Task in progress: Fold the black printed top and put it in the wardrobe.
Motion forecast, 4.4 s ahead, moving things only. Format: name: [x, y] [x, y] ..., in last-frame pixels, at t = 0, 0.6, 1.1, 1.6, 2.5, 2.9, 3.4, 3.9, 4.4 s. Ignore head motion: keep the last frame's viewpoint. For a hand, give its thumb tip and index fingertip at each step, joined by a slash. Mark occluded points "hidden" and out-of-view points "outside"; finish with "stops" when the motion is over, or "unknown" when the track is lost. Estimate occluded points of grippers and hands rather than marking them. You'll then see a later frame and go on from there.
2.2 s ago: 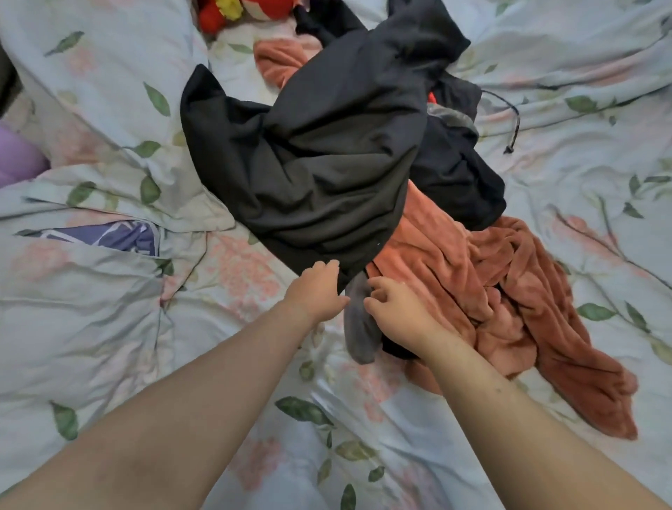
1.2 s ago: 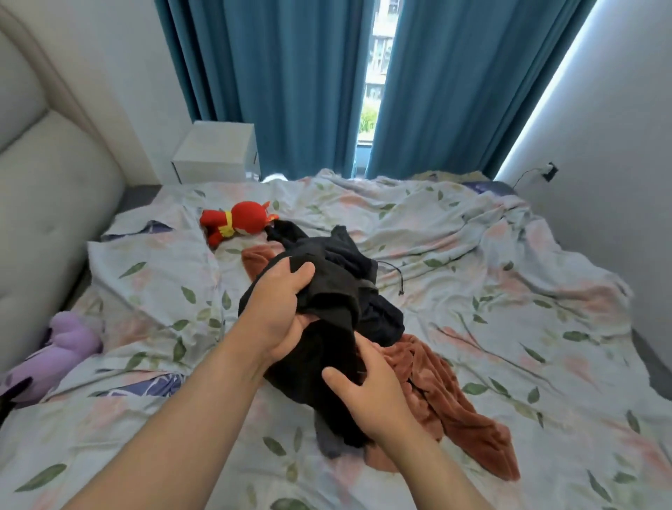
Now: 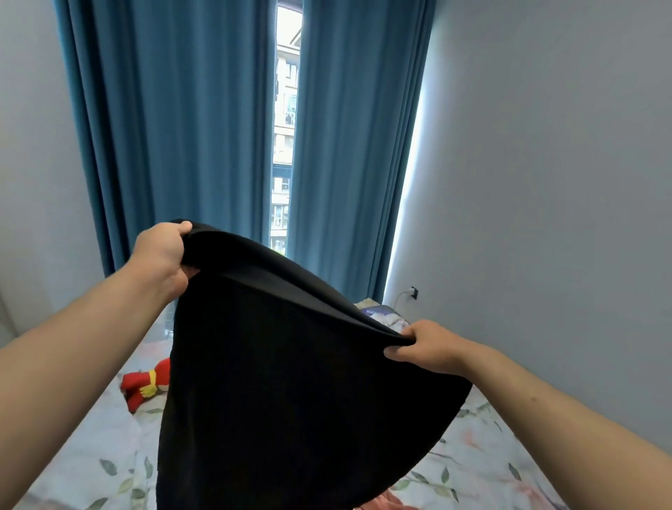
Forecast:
black sweatshirt with teddy bear print: [294, 400] [349, 395] [429, 386] [460, 381] [475, 392] [459, 358] [445, 289] [463, 375] [472, 456]
left hand: [195, 228]/[196, 225] [267, 225]/[260, 227] [344, 261]/[321, 261] [381, 284]/[388, 273] [427, 300]/[412, 308] [411, 292]/[413, 295] [413, 229]/[411, 224] [427, 385]/[425, 377] outside
right hand: [386, 351]/[397, 360] [473, 316]/[488, 325] [534, 298]/[535, 303] [562, 291]/[562, 298] [550, 295]/[558, 301] [517, 281]/[516, 287] [524, 222]/[519, 231] [531, 344]/[522, 342] [564, 492]/[560, 495]

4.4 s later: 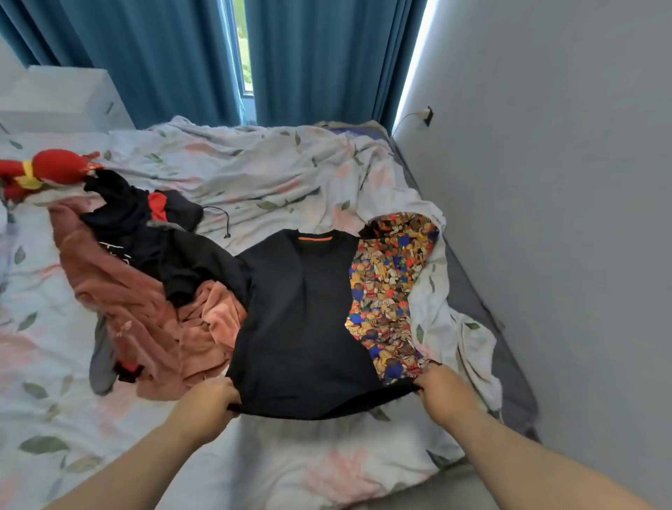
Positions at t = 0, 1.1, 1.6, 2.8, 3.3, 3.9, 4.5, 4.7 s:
black sweatshirt with teddy bear print: [320, 321] [325, 365] [328, 338] [374, 307] [379, 301] [385, 293] [400, 296] [401, 295]
left hand: [238, 408]/[244, 405] [306, 461]/[295, 464] [375, 338]/[362, 307] [417, 288]/[407, 268] [415, 297]/[404, 274] [412, 297]/[399, 276] stops
right hand: [418, 383]/[416, 382] [404, 456]/[407, 459] [406, 316]/[409, 313] [448, 263]/[433, 266] unknown

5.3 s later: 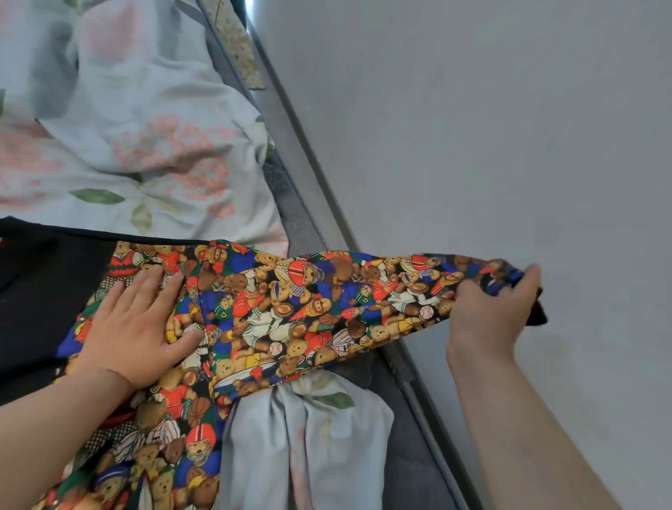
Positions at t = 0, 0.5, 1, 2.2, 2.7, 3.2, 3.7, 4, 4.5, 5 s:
black sweatshirt with teddy bear print: [84, 410] outside outside outside outside outside outside outside outside outside
left hand: [200, 326]/[176, 274] [70, 242]/[162, 272] outside outside outside outside outside outside unknown
right hand: [465, 291]/[529, 267] [195, 303]/[176, 206] [100, 432]/[90, 384] outside outside outside outside outside outside outside

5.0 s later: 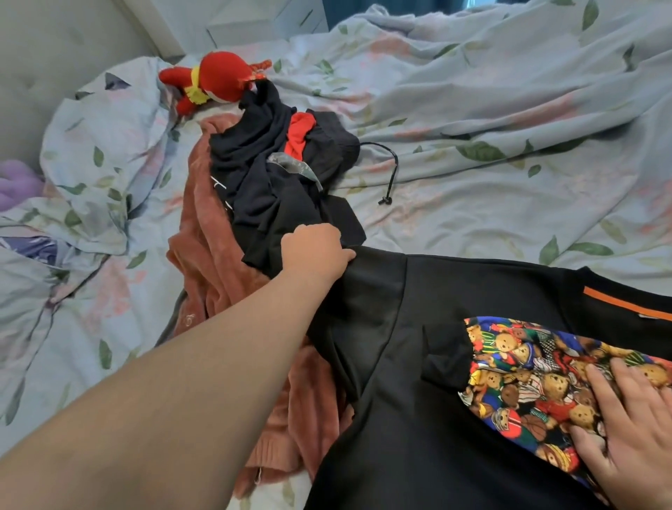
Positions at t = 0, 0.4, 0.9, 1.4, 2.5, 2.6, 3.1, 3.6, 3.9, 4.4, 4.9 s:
black sweatshirt with teddy bear print: [499, 452] [493, 468] [537, 503] [507, 506] [532, 492] [530, 492] [521, 488] [509, 468] [505, 476] stops
left hand: [353, 246]/[335, 243] [235, 222]/[248, 240] [219, 301]/[242, 315] [390, 448]/[394, 434] [508, 347]/[458, 325] [499, 338]/[446, 325] [457, 291]/[416, 290] [455, 282]/[418, 295] [559, 380]/[547, 317] [547, 418]/[533, 337] [554, 413]/[534, 332]
right hand: [565, 423]/[585, 371] [570, 414]/[593, 369] [410, 347]/[399, 359] [544, 348]/[530, 315] outside outside outside outside outside outside outside

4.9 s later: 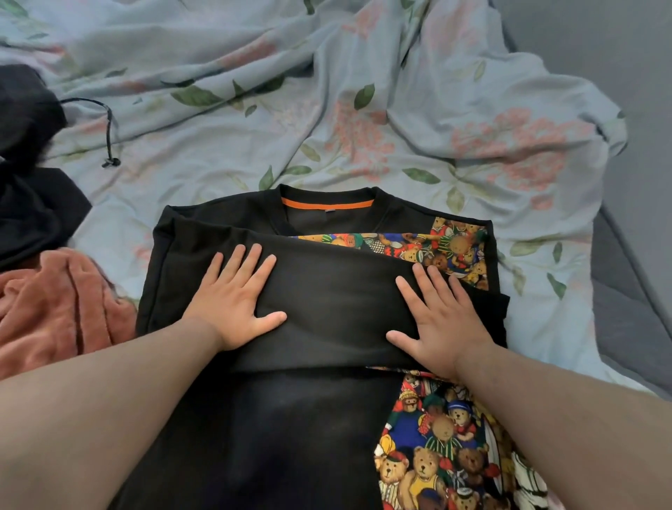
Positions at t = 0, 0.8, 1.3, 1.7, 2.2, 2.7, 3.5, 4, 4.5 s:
black sweatshirt with teddy bear print: [315, 373] [315, 373] [308, 398] [305, 406] [318, 368] [323, 362] [322, 318] [319, 322] [311, 310]
left hand: [284, 310]/[269, 252] outside outside outside [81, 375]/[47, 409] [153, 281]/[142, 304] [162, 213]/[150, 235] [163, 215]/[148, 244] [167, 217]/[143, 223]
right hand: [390, 326]/[402, 273] outside outside outside [565, 408]/[574, 425] [534, 286]/[528, 304] [486, 203]/[490, 218] [485, 206]/[489, 222] [467, 236]/[490, 224]

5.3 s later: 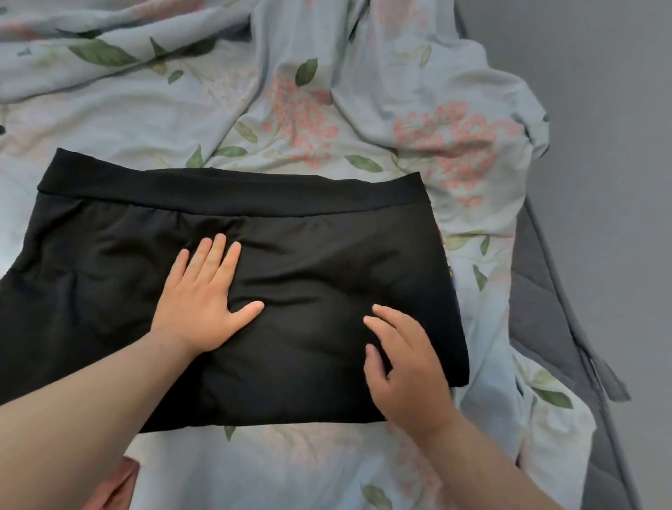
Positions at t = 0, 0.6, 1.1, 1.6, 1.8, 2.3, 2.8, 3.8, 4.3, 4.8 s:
black sweatshirt with teddy bear print: [236, 294] [236, 294] [244, 297] [243, 297] [243, 294] [242, 291] [337, 354] [341, 403] [304, 393] [280, 350]
left hand: [257, 299]/[230, 247] [393, 351]/[379, 299] [409, 376]/[378, 297] [403, 380]/[379, 305] [394, 371]/[374, 311] [391, 371]/[370, 311] [454, 423]/[433, 342] [368, 416]/[403, 414] [293, 437]/[266, 413] [176, 386]/[156, 373]
right hand: [370, 342]/[368, 312] [435, 382]/[432, 370] [450, 370]/[468, 403] [435, 352]/[431, 353] [432, 318]/[423, 323] [410, 317]/[410, 317] [520, 400]/[515, 368] outside/[403, 417] [364, 474]/[353, 428] [322, 448]/[319, 395]

